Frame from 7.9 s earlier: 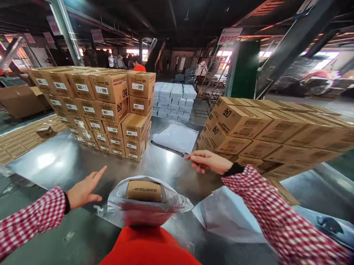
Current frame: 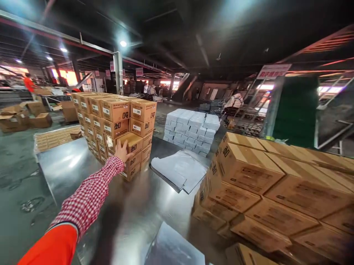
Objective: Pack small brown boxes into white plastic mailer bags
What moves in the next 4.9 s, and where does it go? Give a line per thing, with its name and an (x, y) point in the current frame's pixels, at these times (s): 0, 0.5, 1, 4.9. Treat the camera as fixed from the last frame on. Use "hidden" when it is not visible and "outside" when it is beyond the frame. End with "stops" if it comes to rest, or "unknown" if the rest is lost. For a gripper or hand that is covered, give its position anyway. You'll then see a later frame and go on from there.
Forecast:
small brown box: (130, 144) (121, 163) (108, 190) outside
small brown box: hidden outside (223, 226) (46, 258)

